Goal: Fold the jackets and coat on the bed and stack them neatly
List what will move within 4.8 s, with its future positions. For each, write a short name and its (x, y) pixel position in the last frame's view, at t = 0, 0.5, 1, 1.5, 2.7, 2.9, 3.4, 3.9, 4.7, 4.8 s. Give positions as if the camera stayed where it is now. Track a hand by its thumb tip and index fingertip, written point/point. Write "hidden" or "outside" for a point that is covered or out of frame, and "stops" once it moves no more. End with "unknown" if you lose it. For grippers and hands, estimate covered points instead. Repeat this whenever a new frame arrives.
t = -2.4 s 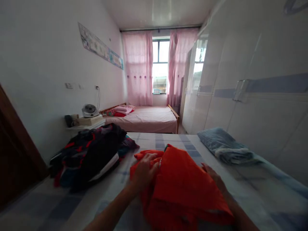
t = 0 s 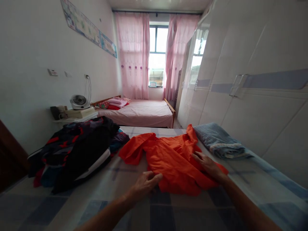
orange hooded jacket: (172, 160) (172, 164) (161, 186) (157, 177) (168, 157) (169, 161) (169, 170) (171, 174) (173, 170) (173, 169)
left hand: (162, 175)/(159, 181) (122, 144)/(123, 146) (127, 162)/(120, 154) (129, 148)/(129, 150) (133, 160)/(140, 150) (132, 166)/(128, 153) (118, 195)/(128, 188) (127, 207)/(130, 203) (189, 163)/(188, 150) (192, 170)/(191, 157)
right hand: (192, 157)/(192, 156) (214, 146)/(206, 145) (192, 155)/(189, 152) (182, 148)/(181, 150) (208, 163)/(201, 160) (206, 181)/(202, 168) (223, 192)/(212, 181) (232, 194)/(221, 180) (226, 135)/(225, 133) (223, 130)/(221, 129)

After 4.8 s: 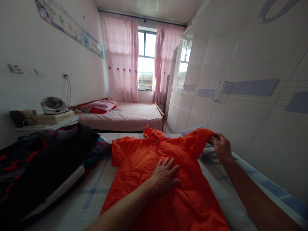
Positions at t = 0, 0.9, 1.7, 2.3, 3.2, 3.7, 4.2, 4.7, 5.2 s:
orange hooded jacket: (161, 183) (159, 180) (159, 179) (159, 173) (154, 177) (153, 172) (152, 172) (155, 176) (155, 175)
left hand: (181, 181)/(180, 166) (147, 157)/(143, 149) (152, 177)/(152, 183) (156, 194)/(159, 197) (128, 157)/(129, 153) (119, 148)/(124, 149) (123, 145)/(125, 138) (128, 165)/(134, 168) (141, 148)/(143, 148)
right hand: (210, 135)/(208, 134) (191, 167)/(187, 166) (187, 155)/(180, 153) (177, 139)/(175, 141) (172, 156)/(169, 151) (172, 164)/(171, 158) (172, 164)/(171, 158) (175, 163)/(170, 160) (177, 176)/(182, 181)

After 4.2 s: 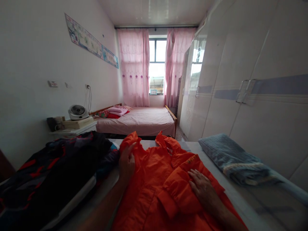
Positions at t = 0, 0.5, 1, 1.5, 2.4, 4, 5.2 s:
orange hooded jacket: (166, 189) (170, 196) (170, 195) (168, 190) (166, 177) (172, 185) outside
left hand: (134, 155)/(136, 147) (139, 179)/(146, 183) (153, 158)/(155, 159) (143, 147)/(145, 147) (179, 198)/(181, 184) (171, 190)/(177, 187) unknown
right hand: (190, 182)/(188, 173) (193, 181)/(188, 175) (198, 201)/(205, 208) (191, 174)/(188, 173) (165, 138)/(170, 134) (177, 177)/(173, 179) unknown

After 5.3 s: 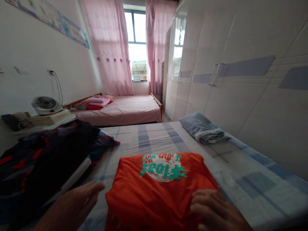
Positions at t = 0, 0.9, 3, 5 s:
orange hooded jacket: (161, 189) (165, 188) (223, 149) (223, 149)
black jacket with red camouflage pattern: (51, 164) (51, 164) (51, 164) (72, 158)
left hand: (104, 191)/(108, 188) (129, 172)/(121, 161) (132, 163)/(136, 158) (56, 144)/(53, 143)
right hand: (198, 223)/(191, 212) (200, 171)/(200, 164) (183, 147)/(182, 142) unknown

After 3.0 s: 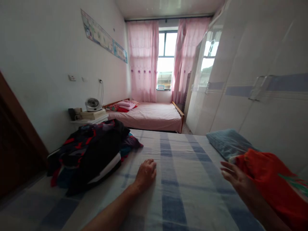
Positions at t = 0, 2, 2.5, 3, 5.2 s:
black jacket with red camouflage pattern: (91, 153) (102, 151) (104, 149) (166, 180) (190, 175)
left hand: (154, 170)/(158, 165) (101, 137)/(99, 135) (103, 122)/(106, 120) (183, 164)/(189, 165) (151, 165)/(154, 155)

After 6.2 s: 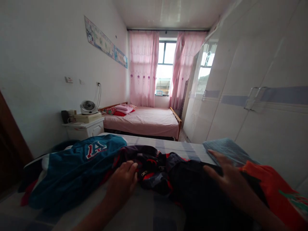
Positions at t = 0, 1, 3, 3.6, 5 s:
black jacket with red camouflage pattern: (185, 183) (167, 187) hidden (173, 188) (165, 169)
left hand: (134, 173)/(137, 166) (139, 136)/(136, 130) unknown
right hand: (210, 166)/(211, 153) (216, 181)/(208, 178) unknown

